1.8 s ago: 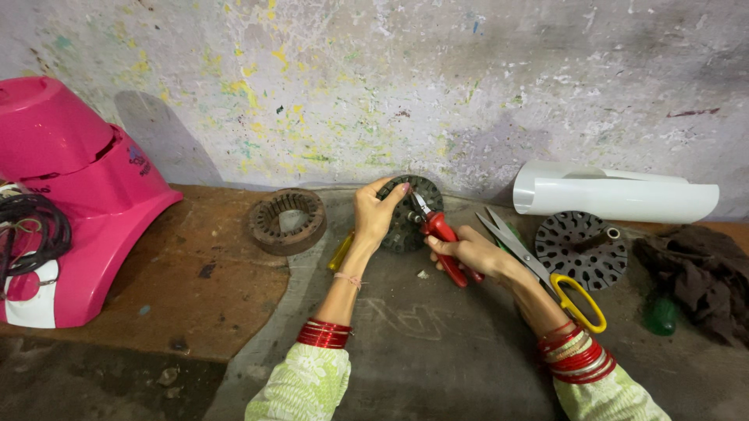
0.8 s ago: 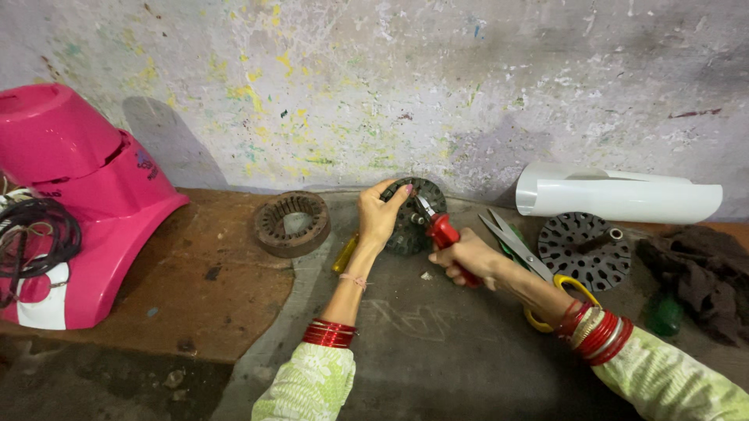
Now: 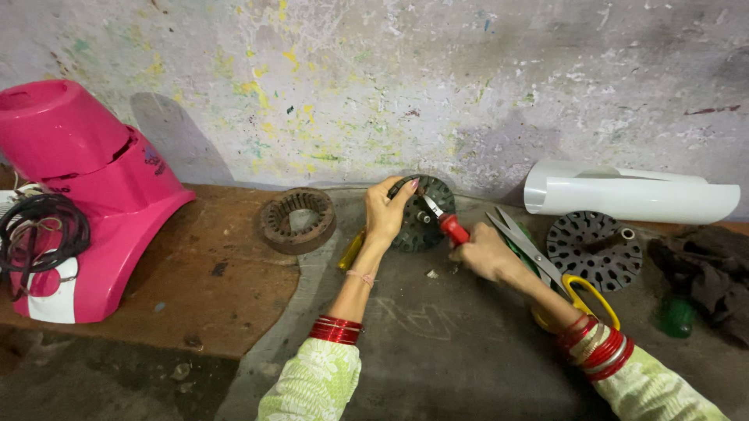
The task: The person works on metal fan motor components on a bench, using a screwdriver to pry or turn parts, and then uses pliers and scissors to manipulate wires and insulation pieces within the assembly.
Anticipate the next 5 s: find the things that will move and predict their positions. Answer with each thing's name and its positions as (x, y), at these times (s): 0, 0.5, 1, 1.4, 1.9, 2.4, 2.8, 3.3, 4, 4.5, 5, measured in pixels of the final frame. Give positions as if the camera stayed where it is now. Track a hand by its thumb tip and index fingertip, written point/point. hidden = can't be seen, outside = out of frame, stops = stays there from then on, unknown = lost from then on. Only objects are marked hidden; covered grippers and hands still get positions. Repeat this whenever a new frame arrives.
red-handled pliers: (452, 228) (454, 229) (453, 237) (452, 242) (453, 241) (458, 240) (456, 244) (455, 244) (458, 248) stops
left hand: (414, 182)/(415, 182) (417, 183)/(416, 184) (416, 182)/(416, 183) (419, 185)/(420, 184) (421, 186)/(421, 186) (423, 185)/(422, 189) (423, 187)/(424, 189) (422, 187)/(422, 187) (425, 188)/(426, 187) stops
right hand: (454, 254)/(458, 251) (461, 250)/(468, 260) (458, 263)/(441, 256) (448, 256)/(436, 259) (452, 253)/(444, 258) (461, 265)/(442, 253) (458, 267)/(446, 262) (458, 266)/(444, 262) (459, 264)/(442, 261) (459, 266)/(442, 265) (457, 266)/(444, 266)

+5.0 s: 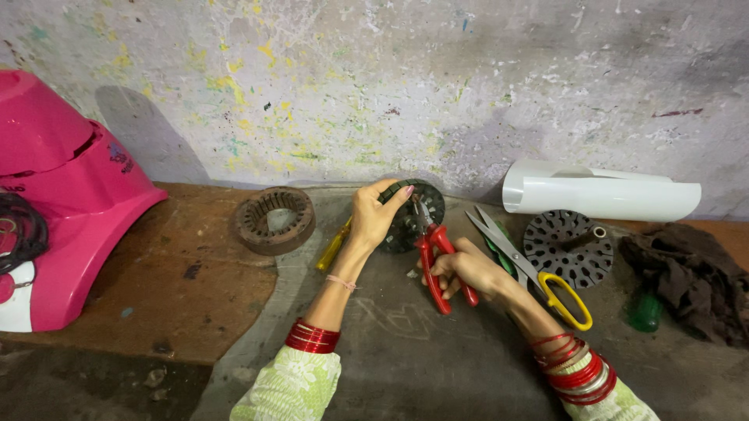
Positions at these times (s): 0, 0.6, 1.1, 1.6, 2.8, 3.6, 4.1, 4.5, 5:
dark green slotted stator disc: (410, 216) (409, 219) (407, 220) (443, 263) (444, 269) (445, 261) (441, 261) (382, 238) (383, 240)
red-handled pliers: (439, 250) (437, 253) (471, 246) (506, 263) (471, 265) (520, 248) (498, 264) (512, 256) (489, 281)
left hand: (409, 189)/(410, 189) (409, 191)/(409, 190) (402, 188)/(404, 186) (439, 226)/(436, 221) (446, 262)/(455, 230) (429, 237)/(422, 240) (418, 230)/(414, 235) (360, 206)/(357, 218) (365, 204)/(357, 220)
right hand: (438, 267)/(425, 267) (437, 269)/(425, 269) (472, 261)/(451, 260) (503, 283)/(489, 273) (468, 290)/(490, 242) (502, 266)/(539, 242) (488, 279)/(513, 254) (502, 268)/(530, 246) (523, 240)/(514, 230)

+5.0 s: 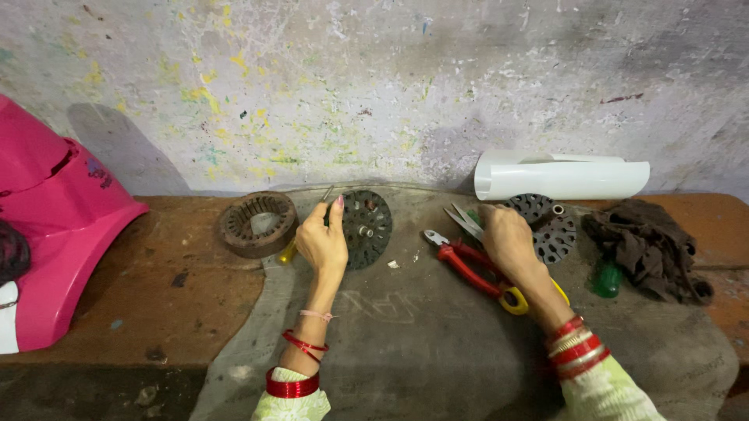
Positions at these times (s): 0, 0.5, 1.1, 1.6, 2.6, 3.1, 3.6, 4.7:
dark green slotted stator disc: (359, 230) (357, 231) (355, 232) (343, 235) (343, 235) (343, 235) (343, 235) (356, 237)
red-handled pliers: (465, 261) (465, 261) (465, 261) (465, 261) (525, 268) (534, 269) stops
black slotted stator with long shaft: (540, 228) (540, 228) (540, 228) (540, 228) (522, 195) (438, 230) (444, 236) (426, 231)
yellow-handled scissors: (506, 262) (506, 262) (506, 262) (506, 262) (544, 260) (551, 265) stops
green sandpaper piece: (474, 218) (474, 213) (480, 193) (577, 195) (562, 176) (458, 196) (480, 204) (473, 230)
left hand: (340, 198)/(334, 215) (351, 206)/(337, 213) (353, 209)/(340, 211) (412, 236)/(404, 240) (539, 306)/(509, 246) (428, 258)/(413, 219) (461, 256)/(418, 215) (355, 187)/(330, 201)
right hand: (490, 220)/(481, 212) (480, 221)/(482, 210) (495, 189)/(497, 179) (540, 197)/(585, 182) (539, 174)/(543, 172) (442, 198)/(443, 204) (479, 198)/(481, 200) (464, 212)/(464, 227)

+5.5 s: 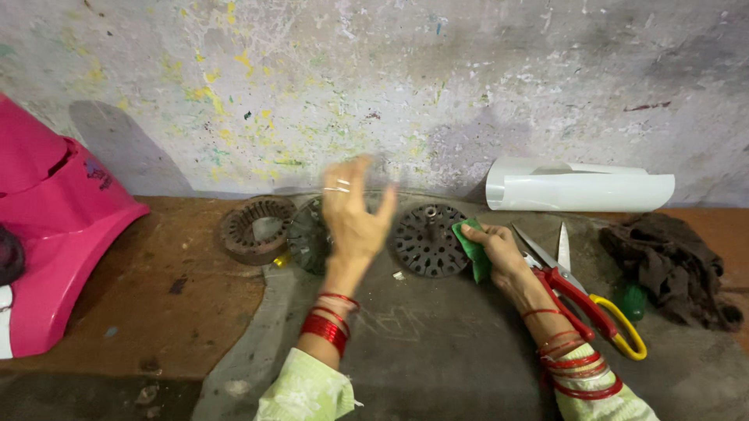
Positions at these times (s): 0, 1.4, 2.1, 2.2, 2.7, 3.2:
green sandpaper piece: (473, 247) (459, 252) (467, 232) (454, 248) (474, 234) (468, 239)
left hand: (391, 186)/(370, 159) (417, 235)/(413, 213) (418, 226)/(410, 215) stops
right hand: (465, 227)/(458, 234) (453, 240)/(465, 230) (469, 253)/(465, 232) (468, 263)/(457, 242) (477, 248)/(467, 231) (472, 252)/(454, 238)

